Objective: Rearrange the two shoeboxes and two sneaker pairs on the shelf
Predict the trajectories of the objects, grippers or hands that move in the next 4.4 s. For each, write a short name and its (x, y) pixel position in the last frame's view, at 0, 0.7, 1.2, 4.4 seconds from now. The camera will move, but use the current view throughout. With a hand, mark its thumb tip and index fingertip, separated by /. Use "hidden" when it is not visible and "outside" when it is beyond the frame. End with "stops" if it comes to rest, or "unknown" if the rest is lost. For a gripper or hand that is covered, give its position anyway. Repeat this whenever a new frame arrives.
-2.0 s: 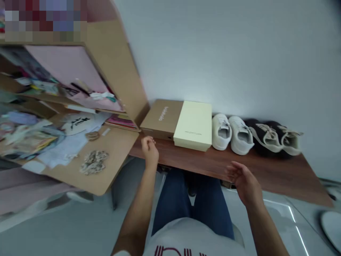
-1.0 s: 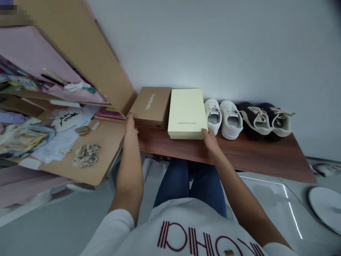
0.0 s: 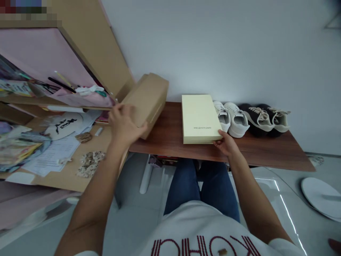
brown shoebox: (146, 105) (149, 115) (149, 115) (162, 116)
white sneaker: (237, 119) (237, 119) (237, 116) (244, 121)
left hand: (145, 125)/(134, 110) (200, 145)/(190, 126) (225, 132)/(223, 121) (150, 118)/(145, 117)
right hand: (218, 132)/(218, 133) (211, 138)/(203, 139) (233, 128)/(235, 125) (208, 135)/(209, 121)

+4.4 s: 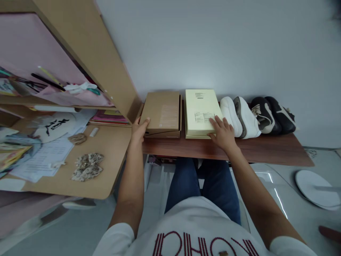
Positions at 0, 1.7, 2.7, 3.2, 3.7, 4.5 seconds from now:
brown shoebox: (161, 114) (162, 113) (152, 104) (154, 107) (163, 106) (156, 111)
left hand: (148, 117)/(143, 116) (138, 122)/(142, 121) (154, 117)/(134, 105) (146, 118)/(133, 109) (148, 126)/(152, 127) (138, 120)/(137, 118)
right hand: (209, 133)/(210, 118) (176, 121)/(177, 121) (164, 122)/(165, 117) (164, 118)/(163, 114) unknown

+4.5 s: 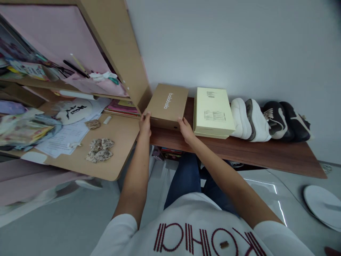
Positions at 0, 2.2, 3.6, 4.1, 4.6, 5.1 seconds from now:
pale yellow shoebox: (214, 112) (209, 105) (210, 111) (207, 111) stops
left hand: (149, 112)/(148, 110) (207, 110)/(198, 103) (197, 123)/(191, 120) (195, 123)/(188, 119) (231, 148)/(225, 139) (237, 134)/(228, 126)
right hand: (179, 118)/(180, 116) (227, 112)/(210, 116) (237, 121)/(221, 120) unknown

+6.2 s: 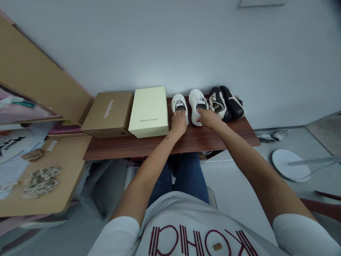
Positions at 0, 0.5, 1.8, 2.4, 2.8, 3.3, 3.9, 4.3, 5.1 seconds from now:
brown shoebox: (109, 114) (109, 114) (109, 114) (109, 114) (109, 114) (109, 114) (109, 114) (109, 114) (88, 112)
left hand: (184, 121)/(188, 115) (182, 121)/(185, 115) (223, 118)/(222, 114) (223, 115)/(224, 114) (221, 115)/(224, 115) (225, 116)/(226, 114) (220, 121)/(223, 111) (129, 143)/(127, 139) (82, 119)/(70, 114)
right hand: (198, 122)/(197, 116) (195, 123)/(193, 118) (235, 115)/(239, 113) (233, 118)/(234, 113) (230, 119)/(231, 113) (231, 118)/(231, 114) (230, 115)/(228, 107) (188, 140)/(185, 133) (117, 131)/(121, 128)

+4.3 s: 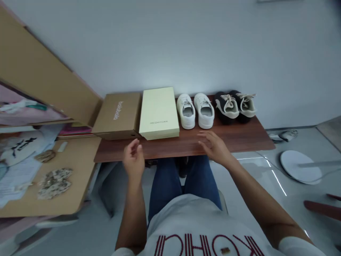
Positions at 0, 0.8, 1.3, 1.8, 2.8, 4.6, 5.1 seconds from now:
brown shoebox: (119, 115) (99, 114) (109, 120) stops
white sneaker: (204, 110) (204, 110) (204, 110) (204, 110) (204, 109) (212, 111) (208, 111)
black sneaker with cream laces: (244, 105) (244, 105) (244, 105) (244, 105) (244, 105) (250, 103) (249, 106)
left hand: (140, 146)/(138, 141) (93, 122)/(81, 117) (132, 139)/(137, 127) (147, 127)/(144, 122) (195, 120)/(191, 114) (230, 152)/(225, 134) (200, 126)/(182, 117)
right hand: (201, 143)/(197, 136) (126, 133)/(130, 130) (161, 136)/(165, 125) (174, 127)/(174, 124) (203, 118)/(209, 117) (257, 112)/(254, 114) (214, 119)/(218, 113)

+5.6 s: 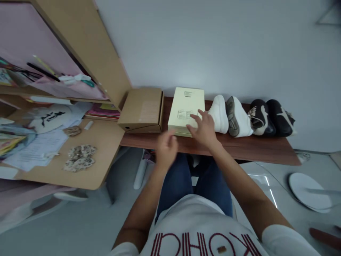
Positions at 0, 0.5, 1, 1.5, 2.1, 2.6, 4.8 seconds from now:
brown shoebox: (142, 110) (146, 108) (147, 108) (148, 108) (144, 106) (138, 100) (143, 108)
left hand: (174, 138)/(175, 130) (129, 116)/(131, 117) (114, 119)/(123, 117) (123, 116)/(131, 115) (122, 112)/(128, 114) (127, 104)/(112, 99) (123, 116)/(126, 116)
right hand: (188, 125)/(192, 114) (185, 130)/(190, 116) (158, 130)/(166, 118) (155, 115)/(170, 113) (157, 115)/(168, 114) (154, 118)/(161, 116) (162, 116)/(163, 113)

